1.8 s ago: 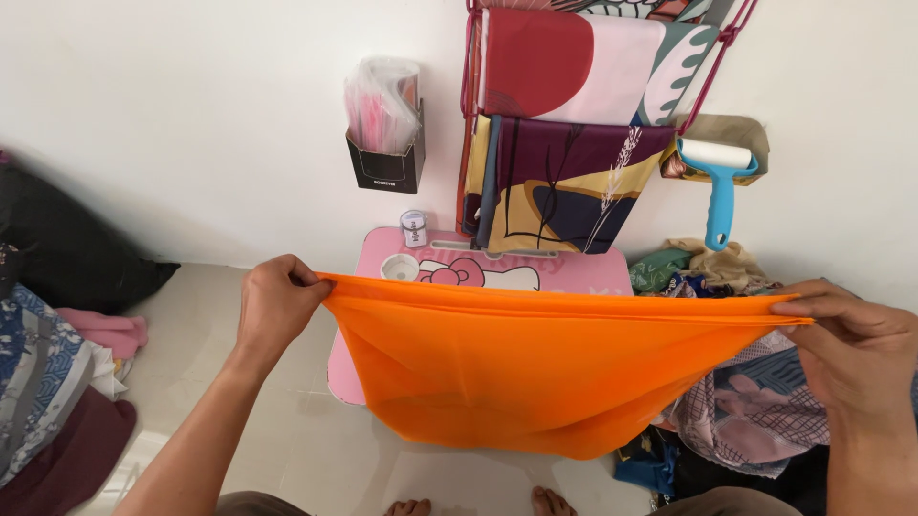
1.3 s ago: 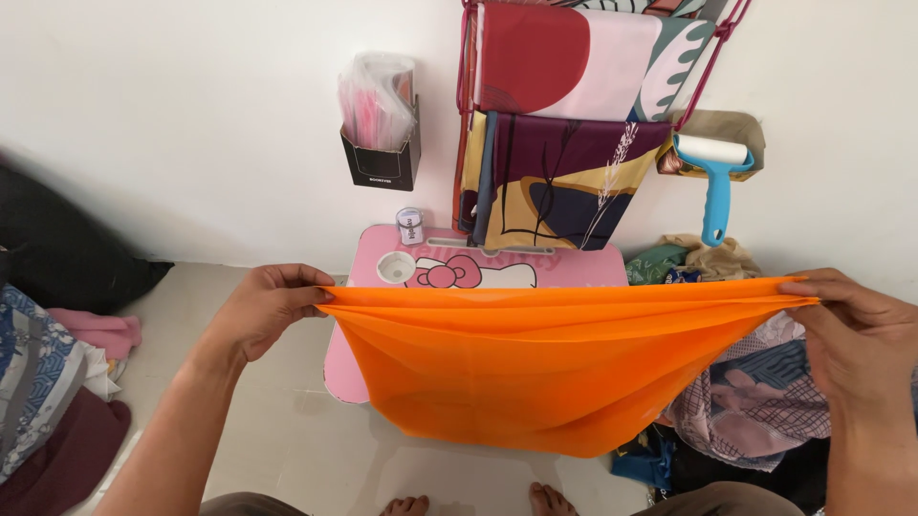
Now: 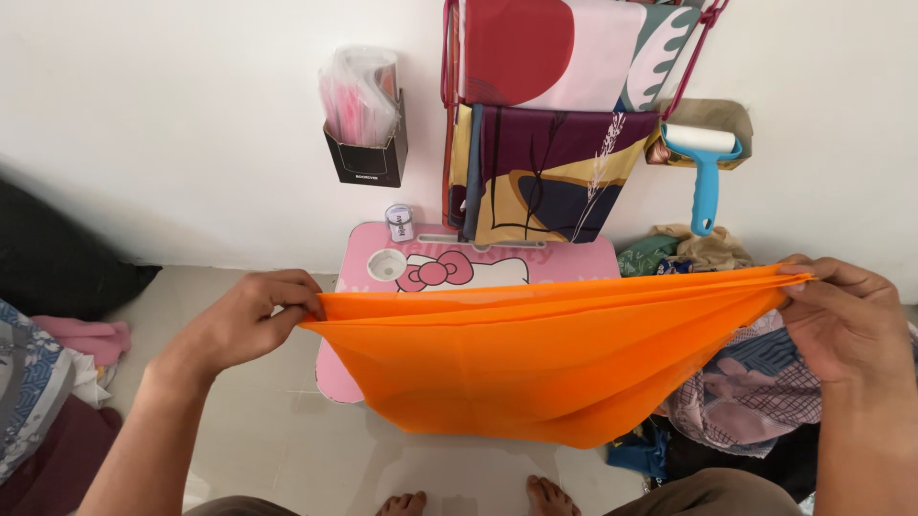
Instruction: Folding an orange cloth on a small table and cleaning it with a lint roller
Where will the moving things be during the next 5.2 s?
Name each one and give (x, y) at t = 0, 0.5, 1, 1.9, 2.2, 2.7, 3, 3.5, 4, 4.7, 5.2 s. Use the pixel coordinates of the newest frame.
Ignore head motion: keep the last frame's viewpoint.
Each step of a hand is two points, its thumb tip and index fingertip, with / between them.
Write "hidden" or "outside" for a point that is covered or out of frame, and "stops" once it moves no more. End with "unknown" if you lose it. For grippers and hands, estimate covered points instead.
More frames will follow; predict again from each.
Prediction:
orange cloth: (528, 355) (532, 355) (537, 350) (541, 352) (540, 355) (544, 363) (538, 359) (544, 371) stops
left hand: (290, 310)/(321, 328) (298, 301)/(324, 311) (330, 303)/(313, 311) (297, 306)/(307, 299) (301, 321)/(303, 312) (306, 311)/(296, 338) (281, 300)/(255, 293) (292, 288)/(289, 277) (282, 297)/(302, 295) (282, 303)/(311, 299) (306, 306)/(314, 305)
right hand: (792, 289)/(795, 271) (799, 288)/(808, 266) (802, 276)/(813, 262) (829, 274)/(831, 255) (827, 274)/(830, 252) (829, 278)/(830, 256) (817, 288)/(822, 264) (812, 310)/(817, 289) (799, 308)/(802, 288) stops

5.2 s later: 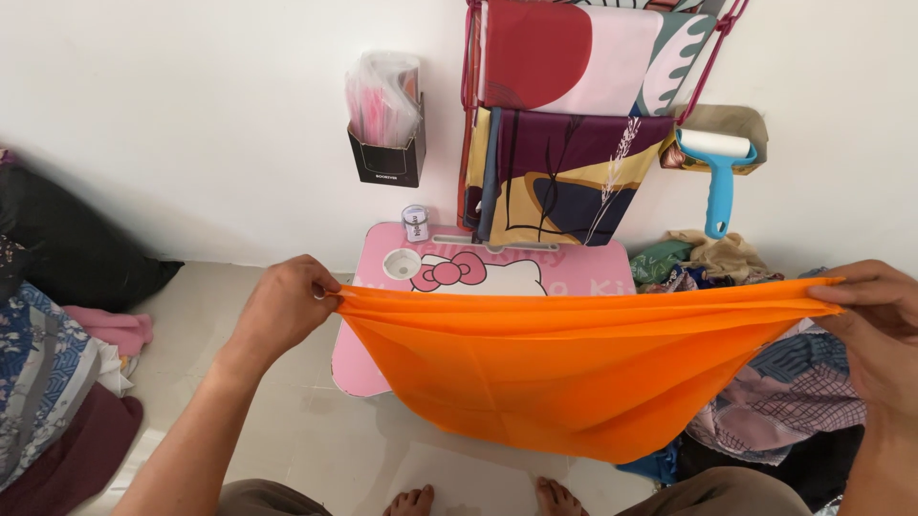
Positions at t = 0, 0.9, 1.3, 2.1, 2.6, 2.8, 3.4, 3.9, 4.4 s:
orange cloth: (559, 364) (541, 357) (546, 361) (545, 357) (508, 341) (507, 338) (519, 329) (494, 313) (534, 341)
left hand: (330, 297)/(337, 296) (310, 282)/(311, 270) (283, 300)/(309, 293) (310, 287)/(322, 283) (290, 267)/(298, 269) (302, 262)/(312, 256) (299, 261)/(285, 249) (131, 237)/(153, 197) (210, 257)/(180, 283)
right hand: (818, 305)/(817, 287) (819, 304)/(819, 287) (833, 279)/(834, 260) (811, 254)/(818, 243) (759, 267)/(753, 255) (766, 264)/(765, 248) (788, 247)/(797, 237) (537, 492)/(539, 474) (533, 498)/(537, 480)

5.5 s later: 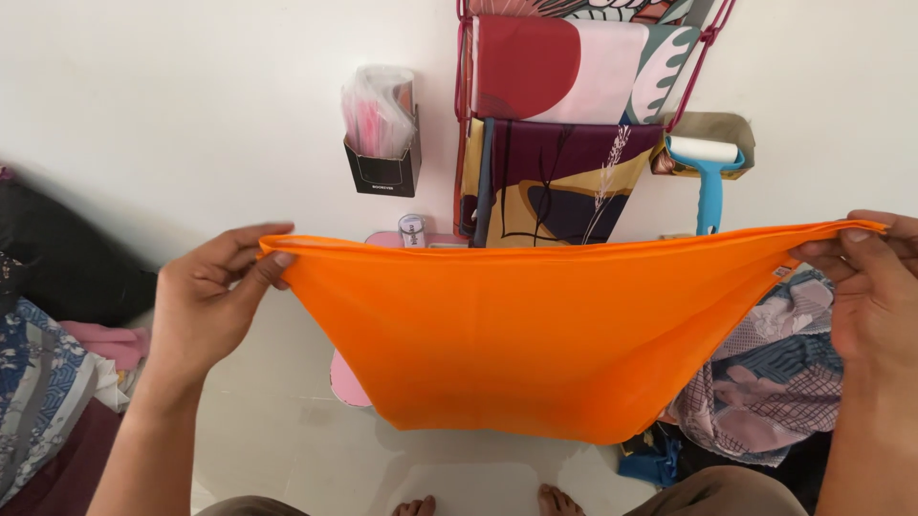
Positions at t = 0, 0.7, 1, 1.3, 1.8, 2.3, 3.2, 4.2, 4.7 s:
orange cloth: (531, 330) (516, 323) (488, 313) (480, 327) (483, 263) (488, 296) (479, 264) (473, 338) (481, 293)
left hand: (285, 254)/(286, 227) (195, 230)/(185, 215) (135, 217)/(138, 199) (299, 209)/(304, 205) (272, 168)/(267, 160) (176, 194)/(163, 184) (325, 199)/(322, 175) (325, 285)/(322, 274) (259, 261)/(253, 224)
right hand: (849, 229)/(850, 215) (872, 240)/(873, 231) (870, 221)/(865, 259) (708, 218)/(706, 218) (760, 200)/(771, 189) (863, 269)/(874, 244) (658, 215)/(659, 216) (623, 288)/(620, 283) (764, 262)/(760, 248)

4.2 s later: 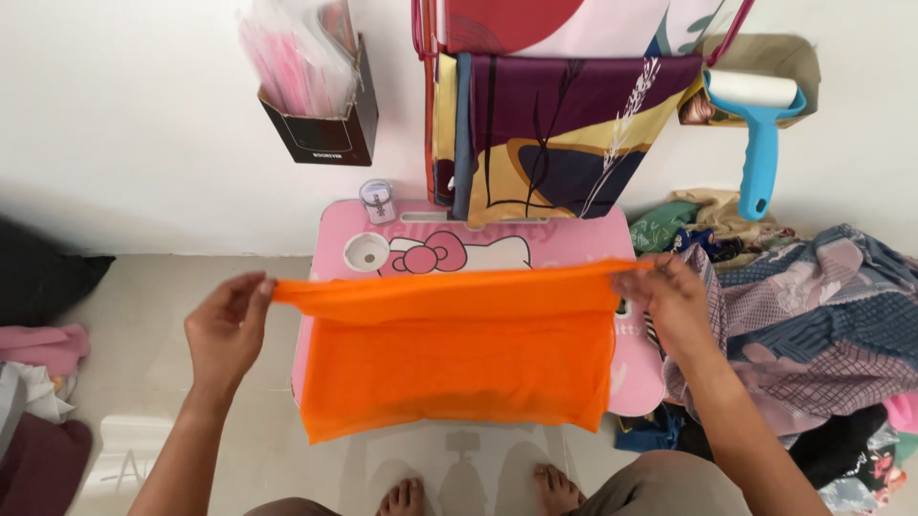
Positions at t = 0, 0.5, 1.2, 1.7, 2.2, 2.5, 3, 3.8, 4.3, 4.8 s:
orange cloth: (459, 348) (466, 332) (477, 337) (477, 310) (481, 343) (485, 351) (482, 350) (480, 318) (474, 322) (474, 322)
left hand: (266, 293)/(261, 279) (134, 306)/(112, 253) (251, 214)/(260, 182) (281, 247)/(287, 214) (329, 400)/(325, 379) (322, 403)/(323, 392) (337, 314)/(334, 279) (384, 337)/(382, 298) (463, 380)/(463, 359) (563, 381)/(557, 377)
right hand: (639, 274)/(636, 268) (847, 262)/(845, 243) (718, 193)/(728, 189) (674, 233)/(684, 229) (642, 381)/(638, 372) (663, 388)/(667, 381) (617, 301)/(610, 283) (586, 295)/(586, 284) (592, 379)/(614, 372) (627, 366)/(629, 366)

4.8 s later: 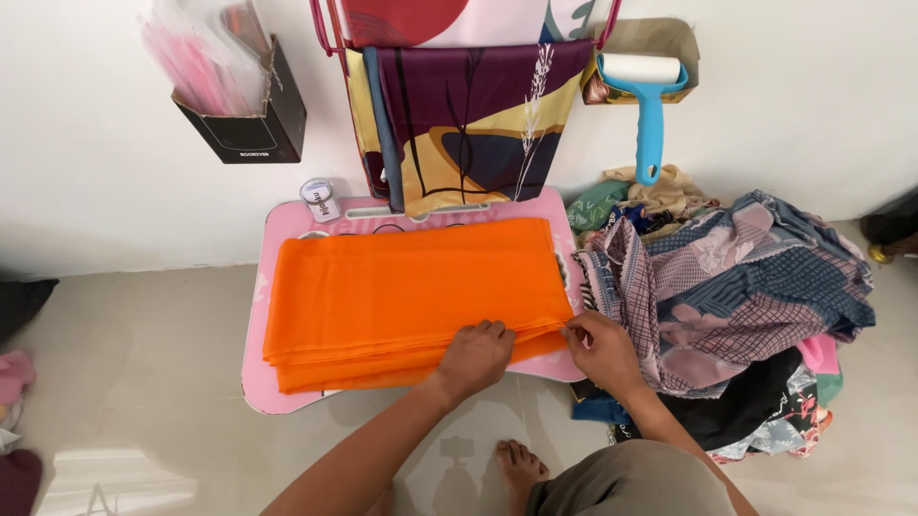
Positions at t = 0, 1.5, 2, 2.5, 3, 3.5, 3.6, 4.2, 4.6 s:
left hand: (507, 351)/(502, 348) (500, 355)/(495, 357) (498, 356)/(494, 358) (500, 357)/(497, 356) (479, 393)/(490, 378) (309, 372)/(306, 340) (308, 368)/(307, 341) (299, 384)/(305, 347) (294, 367)/(302, 346)
right hand: (563, 330)/(565, 330) (553, 334)/(556, 331) (579, 313)/(580, 307) (576, 334)/(580, 302) (536, 346)/(535, 322) (503, 343)/(504, 329) (500, 338)/(504, 330) (530, 363)/(521, 332) (494, 340)/(490, 322)

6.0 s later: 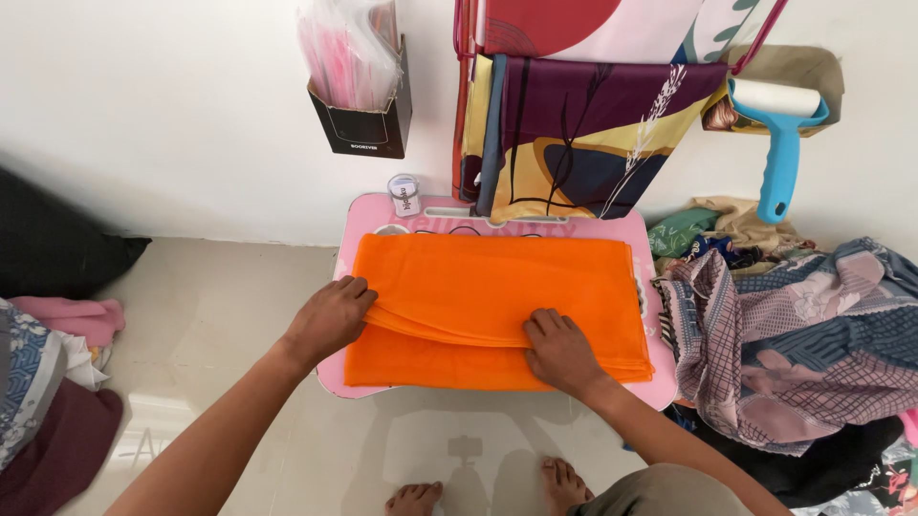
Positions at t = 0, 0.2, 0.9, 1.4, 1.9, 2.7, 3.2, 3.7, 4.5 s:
blue lint roller: (783, 135) (783, 135) (783, 135) (783, 135) (783, 135) (783, 135) (783, 135) (766, 175) (605, 333)
left hand: (357, 316)/(364, 306) (352, 312)/(364, 302) (350, 355)/(369, 340) (342, 373)/(347, 367) (387, 337)/(377, 311) (399, 307)/(383, 265) (394, 299)/(383, 258) (489, 390)/(508, 351) (579, 424)/(593, 377)
right hand: (531, 345)/(529, 331) (573, 341)/(563, 320) (652, 359)/(641, 342) (655, 371)/(641, 360) (642, 333)/(636, 317) (565, 299)/(597, 259) (645, 319)/(660, 276) (754, 220)/(821, 174) (609, 353)/(617, 325)

